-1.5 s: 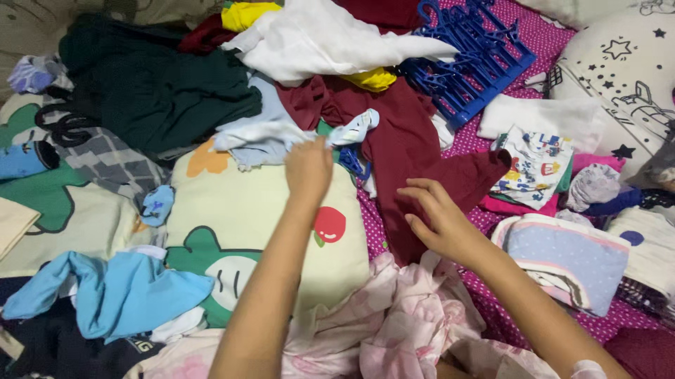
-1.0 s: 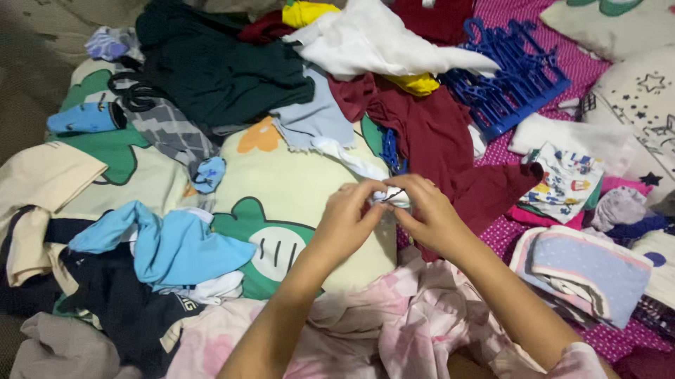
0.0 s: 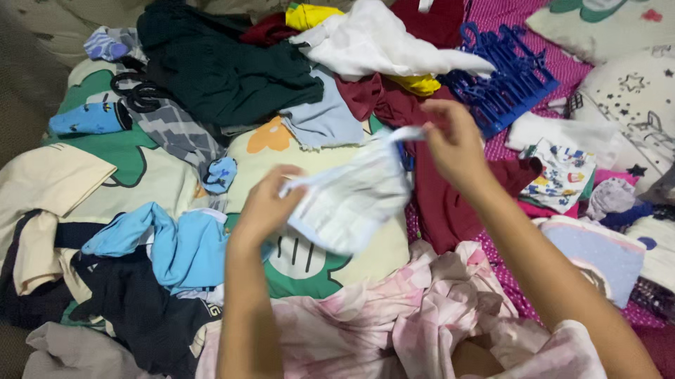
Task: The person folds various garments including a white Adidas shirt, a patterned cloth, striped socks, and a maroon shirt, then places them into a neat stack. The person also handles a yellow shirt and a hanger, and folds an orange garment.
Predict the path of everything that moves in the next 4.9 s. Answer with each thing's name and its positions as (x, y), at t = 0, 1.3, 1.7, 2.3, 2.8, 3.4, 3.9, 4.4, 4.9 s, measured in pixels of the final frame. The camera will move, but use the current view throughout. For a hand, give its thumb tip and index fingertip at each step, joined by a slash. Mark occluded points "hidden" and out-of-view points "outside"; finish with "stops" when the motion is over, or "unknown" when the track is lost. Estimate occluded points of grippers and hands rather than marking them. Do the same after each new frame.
striped baby garment with blue trim: (350, 200) (372, 175) (386, 169) (397, 171) (422, 168) (444, 153) (432, 158) (338, 191) (334, 191)
left hand: (304, 190)/(297, 173) (316, 180)/(308, 146) (328, 178)/(318, 147) (350, 179)/(341, 166) (386, 183)/(382, 178) (382, 199)/(382, 159) (347, 203)/(352, 190) (267, 199)/(264, 203) (252, 190)/(242, 186)
right hand: (428, 124)/(427, 106) (432, 173)/(423, 159) (449, 158)/(451, 127) (453, 130)/(456, 107) (462, 116)/(465, 102) (517, 115)/(527, 97) (500, 105)/(507, 98) (400, 168)/(400, 160) (394, 179)/(400, 168)

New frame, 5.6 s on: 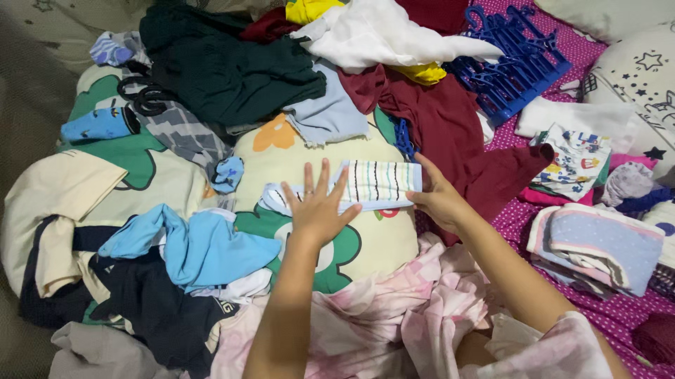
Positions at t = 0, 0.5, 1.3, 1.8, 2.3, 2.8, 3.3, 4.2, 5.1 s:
striped baby garment with blue trim: (353, 187) (355, 183) (297, 185) (306, 181) (366, 189) (473, 199) (612, 227) (592, 227) (634, 220)
bundle of folded clothes, pale blue and teal cartoon print: (598, 245) (598, 245) (598, 245) (598, 245) (598, 245) (598, 245) (598, 245) (598, 245) (604, 217)
left hand: (357, 209)/(342, 169) (325, 188)/(314, 157) (281, 192)/(268, 170) (295, 180)/(271, 168) (353, 181)/(354, 167) (452, 205)/(446, 184) (571, 222)/(563, 194) (570, 228)/(577, 216) (559, 205)/(560, 197)
right hand: (407, 195)/(416, 156) (415, 183)/(410, 169) (342, 214)/(322, 181) (337, 206)/(338, 171) (393, 189)/(376, 181) (504, 192)/(511, 176) (665, 237)/outside (584, 219)/(584, 201) (570, 242)/(596, 209)

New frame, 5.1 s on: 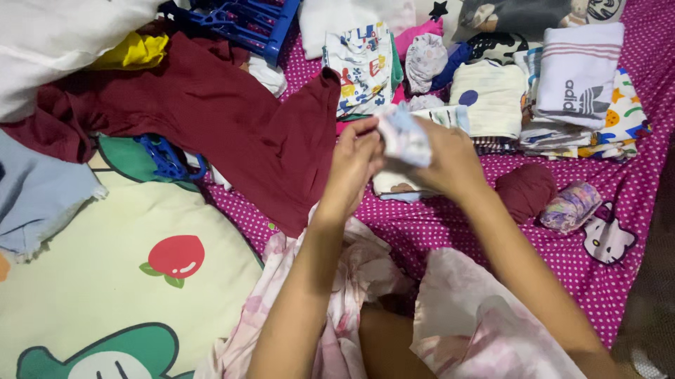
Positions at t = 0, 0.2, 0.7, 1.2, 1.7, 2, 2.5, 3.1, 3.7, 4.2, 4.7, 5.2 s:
striped baby garment with blue trim: (441, 118) hidden hidden hidden hidden hidden (435, 138) (432, 144) hidden hidden hidden hidden
bundle of folded clothes, pale blue and teal cartoon print: (409, 139) (441, 114) (559, 88) (599, 87) (617, 90) (622, 93) (411, 156) (408, 159) outside outside outside (488, 63)
folded cream cloth with brown bears: (399, 181) (399, 181) (430, 161) (410, 156) (413, 159) (429, 176) (399, 195) (401, 199) (498, 90) (518, 69) (509, 67) (478, 127)
left hand: (375, 137)/(375, 124) (370, 140)/(355, 125) (411, 168)/(405, 170) (392, 170)/(398, 158) (386, 169)/(394, 160) (404, 175)/(404, 167) (381, 172)/(390, 164) (381, 173)/(387, 164) (466, 91)/(472, 62) (517, 52)/(527, 14) (522, 127)/(528, 72) (477, 135)/(472, 91)
right hand: (402, 172)/(408, 122) (444, 130)/(465, 102) (556, 101)/(575, 79) (616, 105)/(610, 87) (641, 98)/(640, 76) (603, 110)/(658, 93) (405, 184)/(394, 144) (407, 186)/(399, 149) outside outside outside (530, 35)/(531, 23)

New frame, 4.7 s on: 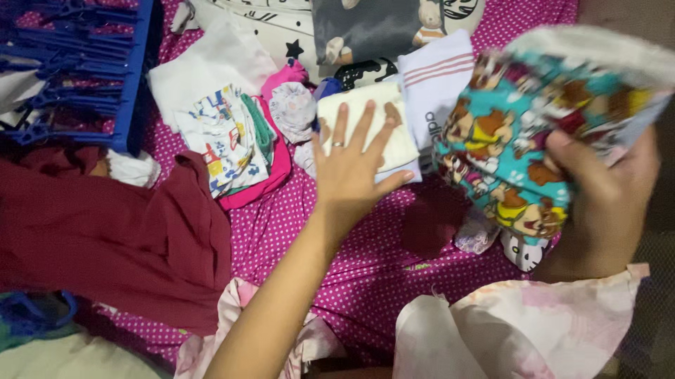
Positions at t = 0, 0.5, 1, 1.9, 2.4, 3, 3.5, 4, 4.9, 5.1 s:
bundle of folded clothes, pale blue and teal cartoon print: (548, 132) (360, 109) (364, 107) (374, 90) (378, 95) (360, 117) stops
folded cream cloth with brown bears: (367, 128) (365, 184) (365, 184) hidden hidden hidden hidden hidden hidden hidden
maroon shirt: (111, 232) (111, 232) (111, 232) (111, 232) (111, 232) (111, 232) (111, 232) (101, 226) (2, 153) (65, 198)
white cloth: (19, 89) (19, 89) (19, 89) (19, 89) (19, 89) (19, 89) (19, 89) (19, 89) outside outside
left hand: (404, 176)/(389, 124) (367, 192)/(350, 148) (321, 163)/(294, 120) (400, 168)/(408, 110) (380, 185)/(378, 134) (190, 368)/(131, 318) outside outside outside outside
right hand: (557, 146)/(587, 92) (377, 92)/(378, 73) (386, 85)/(382, 77) (436, 96)/(423, 74) (433, 95)/(425, 66) (204, 320)/(153, 319) outside (59, 349)/outside outside outside

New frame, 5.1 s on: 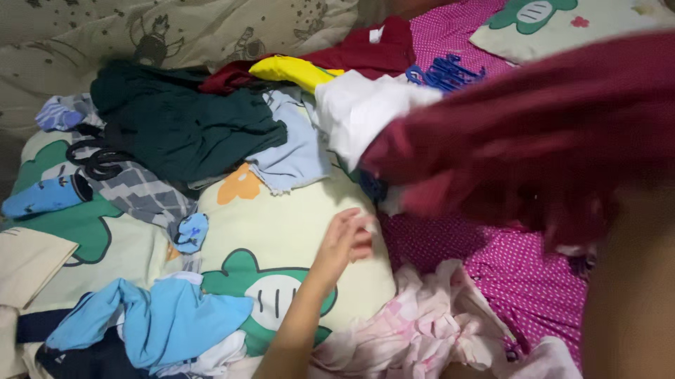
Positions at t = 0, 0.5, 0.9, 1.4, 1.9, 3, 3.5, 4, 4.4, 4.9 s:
maroon shirt: (527, 137) (371, 276) (342, 291) (322, 249) (338, 297) (358, 284) (385, 288) (391, 287) (399, 287) (398, 284)
white cloth: (364, 111) (363, 133) (367, 145) (409, 105) (395, 159) (438, 149) (495, 135) (442, 140) stops
black plastic hanger: hidden hidden (333, 211) (362, 142) (340, 226) (414, 204) (449, 151) (451, 164) (463, 134) (583, 132)
left hand: (350, 223)/(360, 212) (319, 229)/(326, 206) (252, 294)/(257, 240) (194, 234)/(182, 201) (286, 230)/(254, 196) (281, 207)/(284, 201) (391, 231)/(389, 224) (366, 217)/(367, 215) (388, 230)/(394, 222) (387, 222)/(387, 216)
right hand: (544, 106)/(544, 79) (391, 231)/(377, 226) (349, 229)/(349, 200) (379, 160)/(393, 125) (377, 236)/(364, 222) (430, 208)/(425, 186) (475, 170)/(471, 152) (463, 163)/(461, 148) (469, 159)/(488, 123) (482, 148)/(513, 97)

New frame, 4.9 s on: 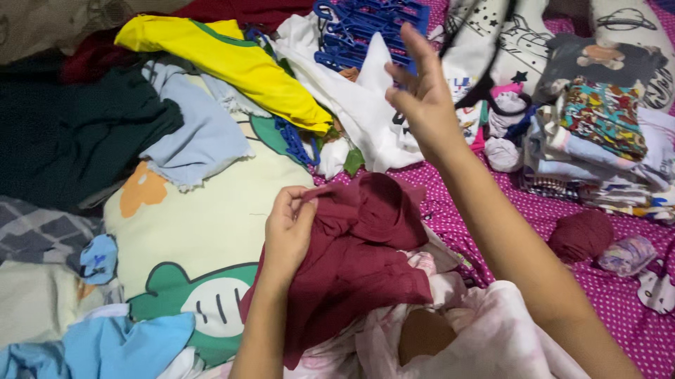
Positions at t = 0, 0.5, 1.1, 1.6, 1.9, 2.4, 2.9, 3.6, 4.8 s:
maroon shirt: (343, 258) (325, 263) (308, 250) (321, 242) (327, 238) (315, 245) (315, 233) (314, 222) (310, 225)
black plastic hanger: (480, 58) (472, 118) stops
left hand: (312, 201)/(311, 194) (239, 196)/(236, 184) (208, 209)/(233, 185) (261, 229)/(247, 199) (245, 210)/(264, 204) (200, 198)/(227, 178) (198, 204)/(227, 180) (235, 240)/(224, 188) (236, 244)/(222, 185)
right hand: (389, 97)/(406, 31) (336, 214)/(326, 193) (336, 167)/(325, 157) (351, 127)/(341, 129) (346, 126)/(333, 132) (338, 171)/(330, 177) (333, 138)/(322, 142) (330, 124)/(319, 136) (332, 127)/(320, 135)

